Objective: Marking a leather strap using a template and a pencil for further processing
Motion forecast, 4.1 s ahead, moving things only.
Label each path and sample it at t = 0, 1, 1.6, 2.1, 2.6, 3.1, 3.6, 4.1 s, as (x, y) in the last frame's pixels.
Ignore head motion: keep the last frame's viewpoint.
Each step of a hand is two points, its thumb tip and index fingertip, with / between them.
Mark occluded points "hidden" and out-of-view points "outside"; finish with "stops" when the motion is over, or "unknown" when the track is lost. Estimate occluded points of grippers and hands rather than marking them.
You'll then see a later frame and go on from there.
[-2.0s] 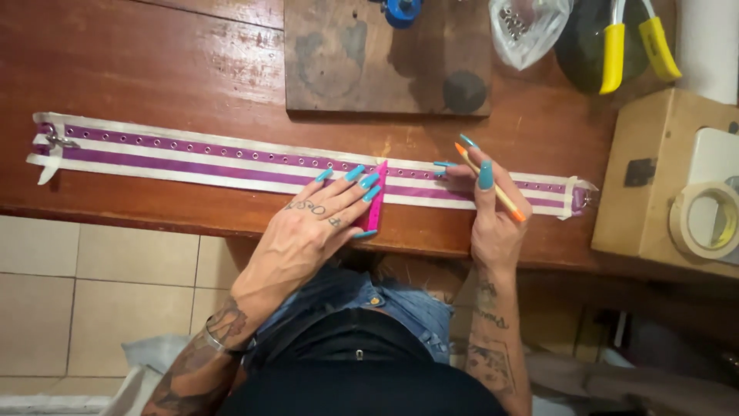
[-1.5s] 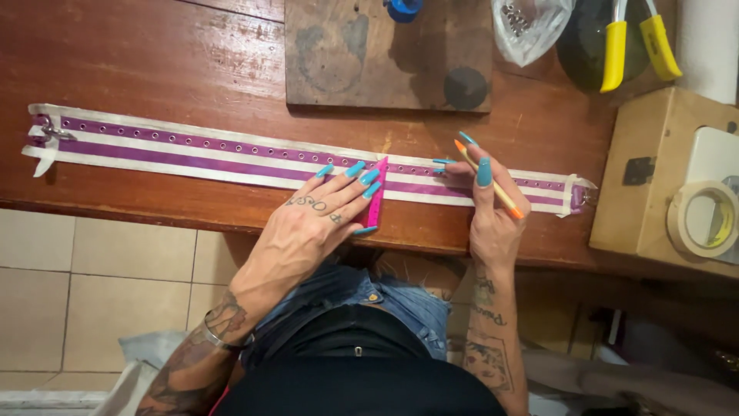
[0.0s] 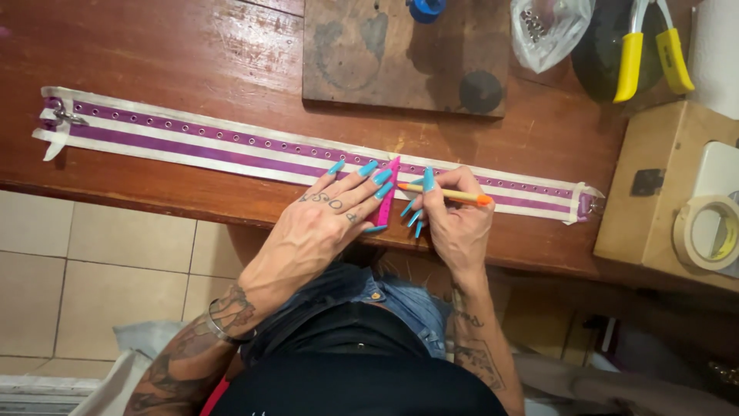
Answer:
orange and tan pencil: (446, 193) (442, 197) (466, 178) (463, 176) (460, 177) (458, 177) (440, 178) (427, 180)
pink plastic template ruler: (387, 194) (385, 193) (387, 193) (370, 192) stops
left hand: (378, 225)/(390, 193) (377, 225)/(389, 192) (379, 224)/(390, 192) (361, 222)/(371, 192) stops
right hand: (426, 178)/(426, 188) (415, 184)/(414, 196) (443, 161)/(442, 169) (440, 161)/(439, 171) (436, 162)/(437, 173) (432, 163)/(434, 172) (408, 166)/(411, 178) (398, 170)/(400, 182)

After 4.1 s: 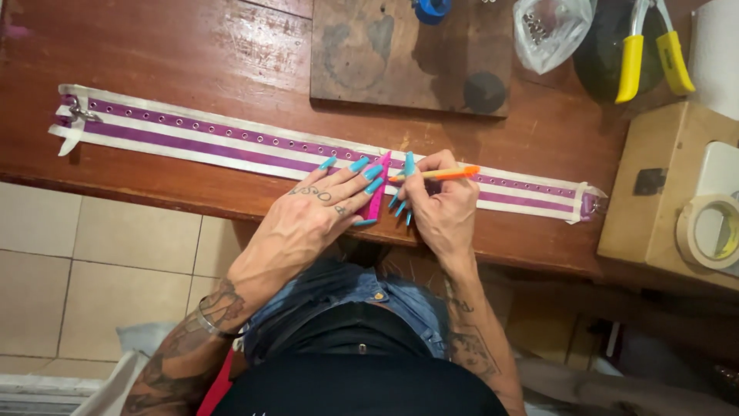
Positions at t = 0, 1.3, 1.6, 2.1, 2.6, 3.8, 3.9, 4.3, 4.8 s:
orange and tan pencil: (434, 174) (433, 174) (448, 174) (455, 173) (452, 173) (433, 173) (424, 172) (417, 172) (418, 174)
pink plastic template ruler: (376, 188) (377, 188) (378, 189) (362, 185) stops
left hand: (366, 218)/(377, 191) (367, 218)/(378, 190) (368, 218)/(379, 190) (353, 215)/(367, 186) stops
right hand: (406, 165)/(407, 177) (403, 167)/(405, 178) (418, 166)/(418, 174) (428, 161)/(430, 171) (427, 160)/(427, 171) (404, 161)/(406, 173) (396, 162)/(399, 174) (387, 165)/(390, 175) (389, 166)/(392, 177)

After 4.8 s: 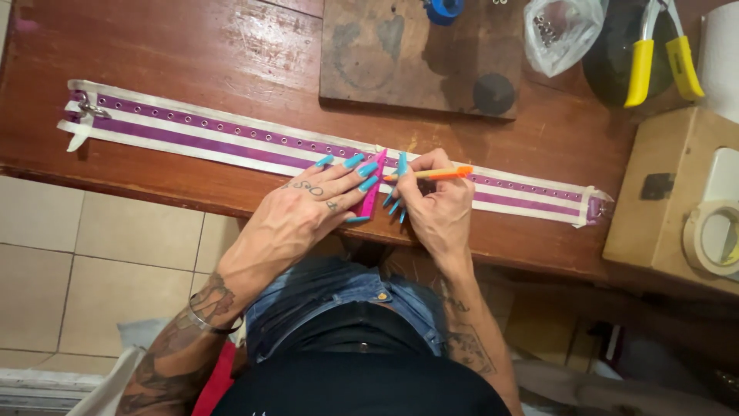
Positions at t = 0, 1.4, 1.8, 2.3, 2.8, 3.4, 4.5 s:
orange and tan pencil: (428, 174) (451, 171) (451, 168) (450, 167) (448, 169) (444, 166) (415, 177)
pink plastic template ruler: (372, 185) (372, 186) (360, 181) (358, 181) (358, 181) (356, 180) (351, 179)
left hand: (360, 214)/(373, 188) (361, 215)/(375, 188) (351, 211)/(365, 184) (349, 213)/(361, 185) (347, 211)/(360, 185) (345, 210)/(358, 181) (342, 208)/(353, 181)
right hand: (400, 166)/(402, 177) (428, 155)/(436, 145) (428, 151)/(432, 150) (427, 152)/(432, 149) (424, 152)/(428, 151) (420, 153)/(424, 149) (392, 161)/(394, 169)

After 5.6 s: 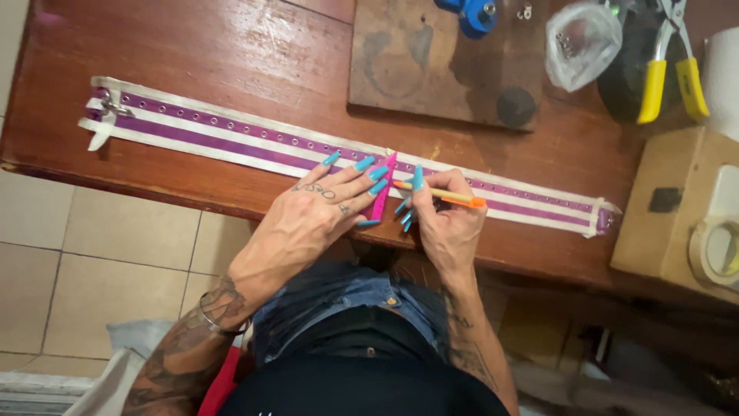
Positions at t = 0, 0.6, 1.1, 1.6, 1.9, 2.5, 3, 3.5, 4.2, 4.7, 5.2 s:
orange and tan pencil: (440, 194) (439, 193) (491, 184) (510, 208) (497, 212) (506, 254) (535, 196) (530, 188) (493, 202) (455, 201) (452, 198)
pink plastic template ruler: (381, 188) (382, 189) (380, 191) (398, 195) (412, 197) (415, 198) (411, 199) (396, 199) stops
purple leather strap with white tape: (360, 168) (360, 168) (360, 168) (377, 174) (383, 177) stops
left hand: (370, 217)/(381, 191) (370, 217)/(382, 190) (371, 219)/(383, 191) (390, 223)/(401, 197) (402, 224)/(413, 198) (405, 227)/(417, 200) (401, 228)/(413, 202) (387, 229)/(398, 202) stops
right hand: (411, 179)/(412, 186) (414, 179)/(413, 186) (476, 168)/(480, 161) (487, 209)/(486, 177) (491, 197)/(481, 175) (492, 263)/(454, 234) (520, 174)/(506, 169) (518, 167)/(508, 162) (473, 182)/(465, 185) (430, 184)/(428, 195) (428, 186)/(425, 195)

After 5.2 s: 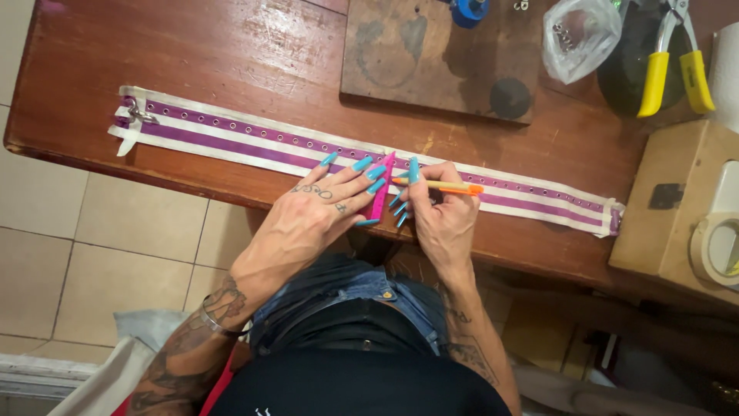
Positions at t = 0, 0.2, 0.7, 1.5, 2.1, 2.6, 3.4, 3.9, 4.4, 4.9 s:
orange and tan pencil: (438, 185) (437, 186) (435, 186) (457, 180) (456, 182) (454, 183) (439, 185) (420, 180) (417, 179) (423, 182)
pink plastic template ruler: (380, 188) (379, 188) (379, 187) (369, 187) (367, 185) stops
left hand: (369, 217)/(381, 192) (369, 217)/(381, 191) (368, 216)/(380, 191) (364, 216)/(375, 188) (356, 214)/(368, 189) (353, 215)/(366, 189) stops
right hand: (413, 171)/(411, 181) (410, 172)/(408, 182) (408, 174)/(406, 184) (433, 163)/(431, 172) (432, 164)/(430, 175) (430, 166)/(427, 174) (407, 166)/(406, 178) (392, 166)/(391, 176) stops

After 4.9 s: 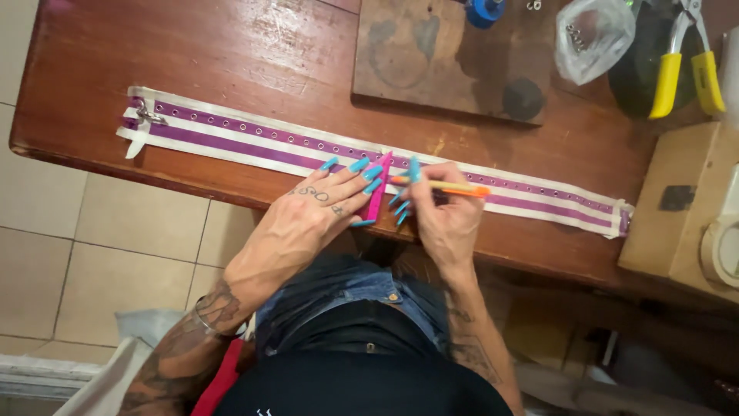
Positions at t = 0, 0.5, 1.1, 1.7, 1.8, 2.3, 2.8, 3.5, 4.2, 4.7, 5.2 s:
orange and tan pencil: (439, 186) (454, 182) (450, 183) (448, 186) (438, 189) (420, 181) (419, 182) (456, 182) stops
pink plastic template ruler: (376, 188) (364, 185) (363, 185) (362, 186) (362, 186) (362, 187) (362, 187) (359, 187) (349, 186) stops
left hand: (363, 216)/(375, 190) (353, 214)/(364, 188) (351, 214)/(364, 187) (351, 214)/(363, 190) (349, 213)/(360, 190) (348, 214)/(360, 192) (347, 214)/(360, 190) (345, 216)/(357, 191) (337, 214)/(350, 190) stops
right hand: (409, 168)/(406, 179) (428, 165)/(426, 175) (425, 165)/(423, 176) (419, 168)/(416, 177) (405, 170)/(407, 180) (392, 168)/(392, 177) (388, 169)/(388, 181) (431, 164)/(428, 169) (441, 166)/(438, 170) stops

